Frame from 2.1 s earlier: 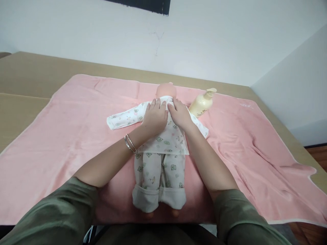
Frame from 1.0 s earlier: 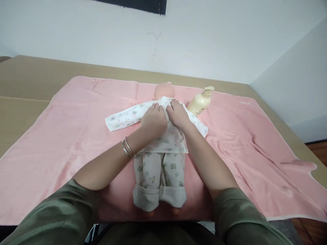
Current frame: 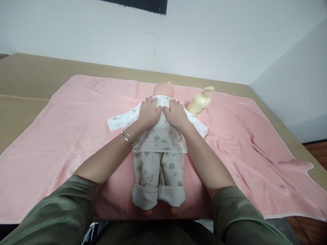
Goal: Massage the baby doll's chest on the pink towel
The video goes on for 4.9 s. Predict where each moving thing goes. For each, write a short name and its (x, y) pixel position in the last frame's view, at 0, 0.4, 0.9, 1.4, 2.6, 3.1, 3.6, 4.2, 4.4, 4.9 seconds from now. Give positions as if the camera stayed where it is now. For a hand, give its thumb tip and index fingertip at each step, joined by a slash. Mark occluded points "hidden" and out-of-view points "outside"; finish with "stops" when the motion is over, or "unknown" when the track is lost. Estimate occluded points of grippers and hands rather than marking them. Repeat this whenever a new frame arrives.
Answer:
left hand: (158, 106)/(156, 98) (157, 108)/(157, 104) (162, 109)/(159, 103) (160, 107)/(157, 104) (157, 104)/(156, 104) (156, 102)/(157, 105) (158, 106)/(159, 106) (159, 107)/(160, 108) (155, 104)/(157, 105) (157, 104)/(158, 104)
right hand: (165, 106)/(169, 102) (164, 108)/(168, 101) (166, 104)/(173, 96) (165, 103)/(170, 103) (163, 106)/(169, 99) (162, 111)/(167, 103) (165, 108)/(169, 106) (166, 104)/(169, 104) (163, 109)/(169, 104) (164, 106)/(168, 101)

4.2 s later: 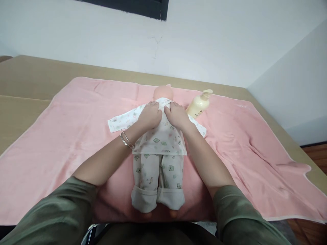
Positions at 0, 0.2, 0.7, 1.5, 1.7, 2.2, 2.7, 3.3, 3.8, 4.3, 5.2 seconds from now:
left hand: (159, 109)/(160, 110) (156, 106)/(157, 107) (157, 106)/(158, 106) (159, 109)/(159, 107) (157, 105)/(158, 108) (160, 106)/(160, 108) (163, 113)/(160, 106) (159, 107)/(158, 102) (153, 102)/(159, 102) (156, 101)/(162, 105) (175, 120)/(177, 110)
right hand: (166, 106)/(168, 106) (163, 111)/(169, 106) (164, 107)/(168, 103) (164, 108)/(168, 106) (162, 112)/(166, 106) (165, 109)/(168, 105) (168, 105)/(169, 105) (167, 107)/(168, 102) (163, 109)/(159, 101) (162, 110)/(158, 103) (190, 92)/(188, 82)

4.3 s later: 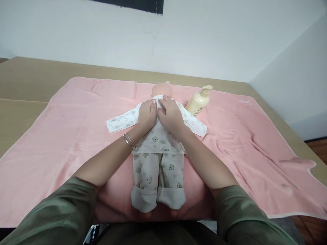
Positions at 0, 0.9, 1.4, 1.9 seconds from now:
left hand: (154, 99)/(161, 103) (174, 119)/(176, 108) (188, 64)/(195, 73) (185, 78)/(192, 82)
right hand: (160, 108)/(156, 101) (189, 88)/(186, 78) (199, 78)/(203, 67) (195, 82)/(193, 85)

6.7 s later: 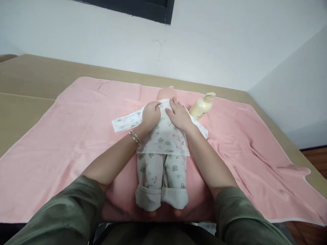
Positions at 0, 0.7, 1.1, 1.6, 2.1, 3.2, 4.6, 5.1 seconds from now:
left hand: (156, 106)/(162, 103) (156, 107)/(161, 104) (163, 109)/(165, 108) (162, 108)/(163, 109) (161, 107)/(162, 108) (162, 108)/(162, 108) (161, 106)/(161, 109) (162, 115)/(162, 116)
right hand: (166, 109)/(169, 100) (165, 114)/(169, 104) (169, 107)/(173, 100) (168, 111)/(169, 103) (169, 113)/(170, 109) (169, 107)/(171, 109) (164, 116)/(169, 108) (169, 110)/(173, 106)

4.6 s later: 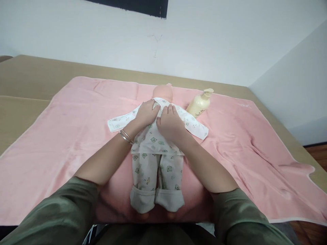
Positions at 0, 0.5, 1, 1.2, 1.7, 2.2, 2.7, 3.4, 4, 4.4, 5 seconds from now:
left hand: (157, 104)/(158, 107) (158, 113)/(159, 115) (159, 107)/(159, 106) (159, 107)/(159, 105) (158, 106)/(159, 108) (161, 111)/(161, 110) (158, 107)/(158, 108) (160, 107)/(158, 106) (157, 105)/(159, 106) (158, 105)/(160, 106) (159, 108)/(160, 107)
right hand: (160, 115)/(165, 105) (165, 108)/(170, 104) (165, 106)/(169, 100) (165, 106)/(169, 100) (163, 110)/(166, 109) (165, 107)/(168, 104) (163, 111)/(165, 103) (165, 106)/(168, 104) (163, 111)/(165, 103) (164, 107)/(169, 100) (164, 109)/(170, 102)

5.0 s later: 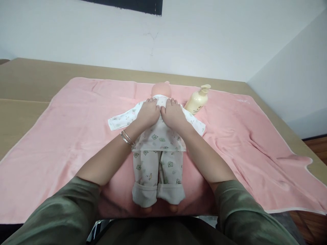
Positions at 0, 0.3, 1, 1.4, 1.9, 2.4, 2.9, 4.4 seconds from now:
left hand: (157, 106)/(158, 105) (159, 108)/(158, 103) (158, 107)/(158, 108) (156, 105)/(158, 109) (157, 103)/(159, 105) (147, 91)/(152, 86) (149, 92)/(154, 85) (184, 77)/(195, 81)
right hand: (162, 107)/(167, 100) (163, 105)/(165, 102) (164, 106)/(165, 106) (163, 107)/(168, 102) (163, 104)/(164, 102) (153, 108)/(153, 101) (156, 103)/(157, 92) (196, 75)/(189, 80)

